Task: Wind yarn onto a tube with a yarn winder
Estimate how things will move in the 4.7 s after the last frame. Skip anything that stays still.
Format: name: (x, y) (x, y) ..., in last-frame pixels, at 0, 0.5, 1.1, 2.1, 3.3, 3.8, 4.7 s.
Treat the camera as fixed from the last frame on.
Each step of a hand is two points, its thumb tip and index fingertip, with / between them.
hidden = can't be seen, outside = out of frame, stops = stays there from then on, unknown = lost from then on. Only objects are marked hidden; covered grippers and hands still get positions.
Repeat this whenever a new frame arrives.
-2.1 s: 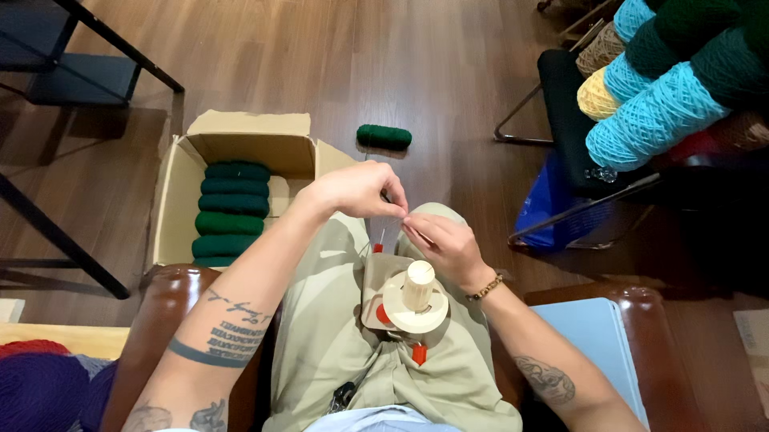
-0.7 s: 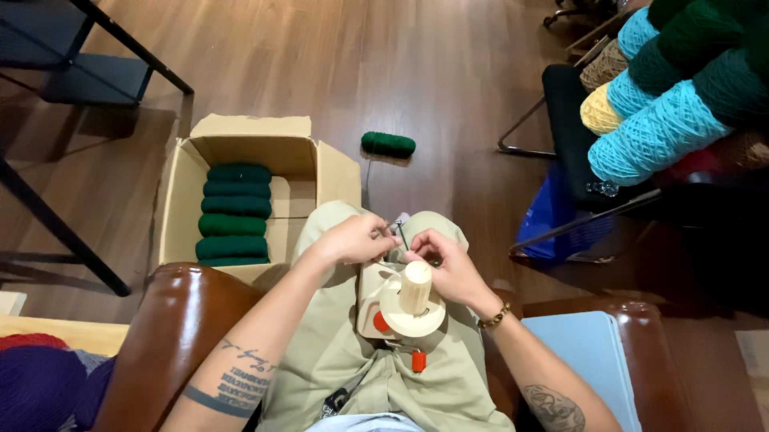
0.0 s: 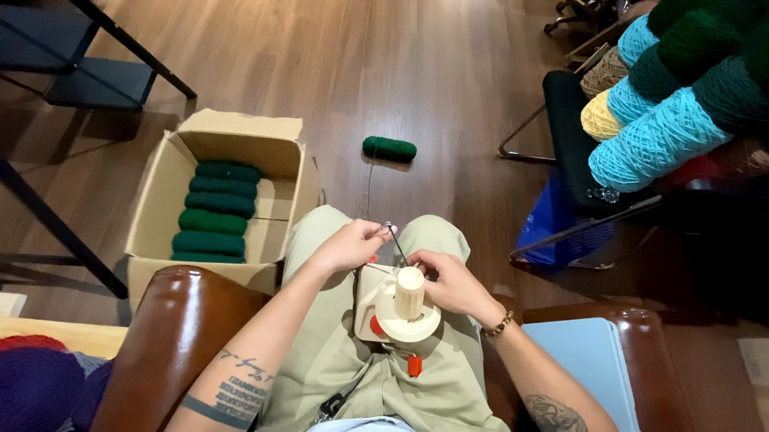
cream and red yarn winder: (396, 310) (396, 310) (417, 282) (386, 240) (376, 219) (375, 211) (374, 210)
dark green yarn skein: (389, 149) (389, 149) (389, 149) (389, 149) (389, 149) (389, 149) (361, 112)
left hand: (392, 234)/(391, 250) (397, 230)/(388, 259) (383, 236)/(415, 263) (379, 224)/(365, 220) (349, 204)/(366, 197) (338, 194)/(349, 194) (348, 213)/(348, 199)
right hand: (410, 279)/(406, 271) (412, 293)/(414, 279) (435, 255)/(439, 259) (403, 155)/(405, 157) (422, 159)/(418, 164) (430, 175)/(428, 176) (420, 178)/(413, 177)

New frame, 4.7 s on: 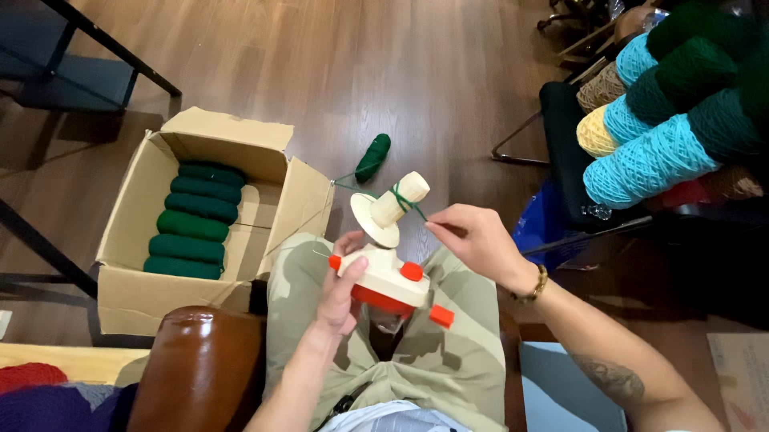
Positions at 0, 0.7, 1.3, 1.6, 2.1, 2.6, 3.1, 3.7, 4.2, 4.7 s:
cream and red yarn winder: (387, 257) (408, 259) (412, 245) (412, 242) (417, 243) (417, 245) (415, 242) (420, 241) (416, 242) (393, 234)
dark green yarn skein: (373, 157) (352, 143) stops
left hand: (360, 258)/(357, 237) (407, 269)/(387, 233) (430, 268)/(397, 227) (440, 270)/(402, 226) (438, 267)/(405, 229) (438, 268)/(405, 229) (437, 267)/(404, 228) (440, 265)/(408, 223) (435, 265)/(404, 227) (394, 247)/(368, 231)
right hand: (432, 226)/(425, 223) (444, 198)/(441, 194) (441, 203)/(451, 189) (449, 193)/(456, 182) (445, 195)/(452, 176) (449, 189)/(449, 185) (442, 196)/(438, 190) (455, 182)/(456, 176) (443, 189)/(440, 187) (461, 236)/(459, 216)

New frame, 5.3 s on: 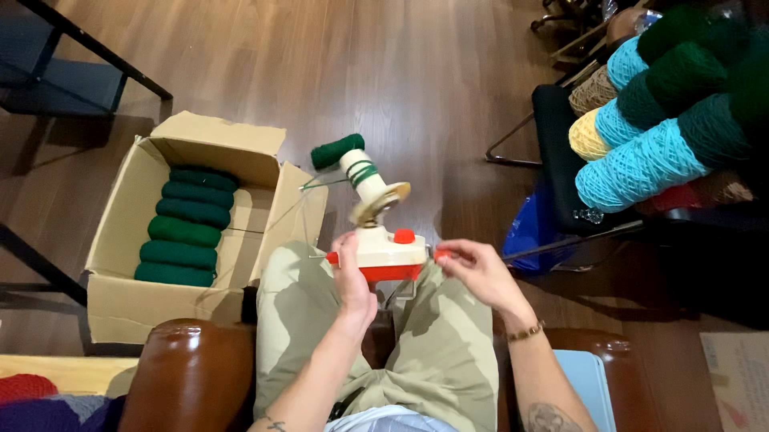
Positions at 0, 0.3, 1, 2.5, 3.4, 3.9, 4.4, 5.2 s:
cream and red yarn winder: (382, 234) (393, 230) (410, 211) (404, 235) (392, 224) (405, 232) (411, 234) (414, 236)
dark green yarn skein: (335, 151) (337, 147) (360, 243) hidden hidden (319, 135) (313, 138) (304, 143)
left hand: (351, 235)/(354, 234) (379, 232)/(375, 224) (387, 214)/(385, 208) (344, 223)/(384, 224) (330, 211)/(372, 215) (339, 218)/(384, 222) (345, 217)/(391, 222) (348, 217)/(391, 223)
right hand: (439, 263)/(436, 247) (464, 218)/(460, 206) (470, 220)/(466, 208) (465, 230)/(467, 218) (448, 275)/(444, 265) (471, 240)/(468, 233) (469, 235)/(467, 230) (474, 229)/(470, 224)

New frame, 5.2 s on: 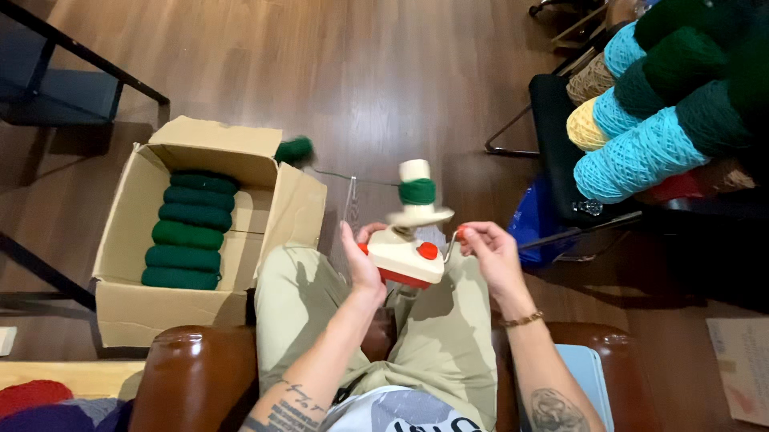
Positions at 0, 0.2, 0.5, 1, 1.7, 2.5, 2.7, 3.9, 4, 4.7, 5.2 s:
cream and red yarn winder: (407, 239) (396, 223) (411, 230) (392, 224) (396, 234) (401, 241) (381, 224) (400, 238) (392, 227) (389, 234) (390, 238)
dark green yarn skein: (294, 151) (323, 155) (385, 182) (475, 246) (441, 237) (378, 211) (379, 224) (383, 301) (375, 300) hidden hidden
left hand: (340, 223)/(385, 226) (331, 214)/(375, 213) (343, 212)/(390, 215) (325, 216)/(373, 217) (327, 225)/(371, 225) (335, 228)/(378, 229) (317, 216)/(360, 214) (336, 222)/(381, 223) (327, 216)/(370, 214) (324, 220)/(366, 219) (325, 226)/(369, 227)
right hand: (467, 231)/(463, 225) (451, 264)/(450, 256) (464, 241)/(460, 239) (444, 266)/(442, 265) (446, 250)/(444, 248) (461, 235)/(458, 231) (436, 274)/(432, 268) (470, 232)/(465, 227) (449, 261)/(445, 255) (444, 275)/(441, 270) (454, 233)/(451, 227)

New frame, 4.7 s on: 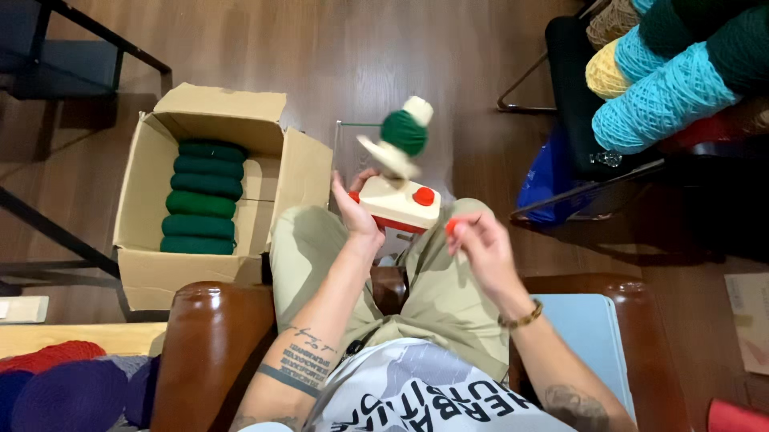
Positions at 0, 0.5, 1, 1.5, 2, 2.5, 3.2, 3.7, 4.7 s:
cream and red yarn winder: (399, 186) (400, 192) (401, 193) (393, 184) (400, 189) (408, 178) (390, 172) (414, 182) (400, 180)
dark green yarn skein: hidden hidden hidden hidden hidden (401, 231) (330, 203) (349, 225) (337, 193)
left hand: (333, 175)/(375, 173) (334, 180)/(378, 181) (334, 179)/(375, 179) (326, 171)/(369, 170) (343, 180)/(376, 177) (390, 182)/(383, 169) (363, 177)/(361, 165) (385, 187)/(385, 174) (375, 186)/(372, 171)
right hand: (456, 224)/(453, 220) (466, 184)/(463, 179) (447, 228)/(441, 234) (436, 240)/(432, 239) (475, 191)/(468, 189) (457, 218)/(451, 214) (443, 226)/(440, 218) (483, 173)/(480, 165) (447, 239)/(444, 232)

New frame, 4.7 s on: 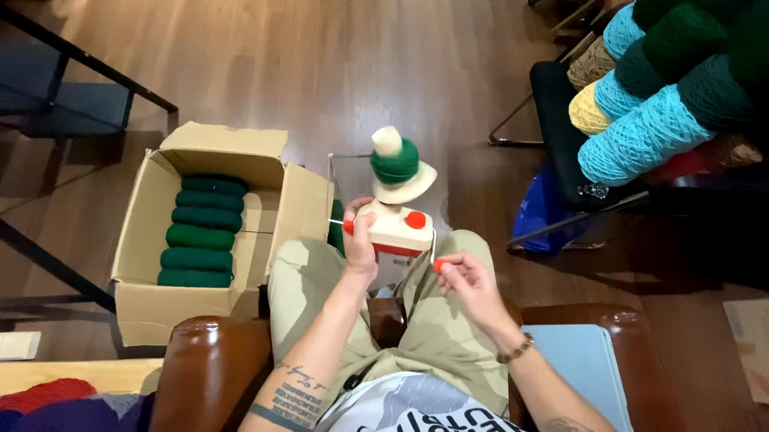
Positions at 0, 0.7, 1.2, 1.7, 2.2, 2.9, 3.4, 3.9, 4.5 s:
cream and red yarn winder: (396, 210) (394, 213) (396, 218) (408, 223) (407, 220) (405, 214) (399, 201) (406, 206) (409, 210)
dark green yarn skein: (336, 223) hidden hidden (348, 227) (344, 234) (347, 253) (369, 272) (339, 245) hidden
left hand: (373, 216)/(370, 201) (370, 220)/(368, 206) (374, 224)/(369, 210) (387, 230)/(383, 213) (385, 225)/(383, 208) (384, 218)/(381, 203) (374, 202)/(370, 189) (384, 209)/(379, 194) (387, 215)/(383, 200)
right hand: (443, 267)/(440, 259) (439, 265)/(433, 262) (458, 232)/(453, 224) (469, 205)/(462, 201) (453, 232)/(448, 234) (449, 227)/(443, 228) (440, 254)/(436, 252) (473, 207)/(469, 203) (471, 197)/(465, 194)

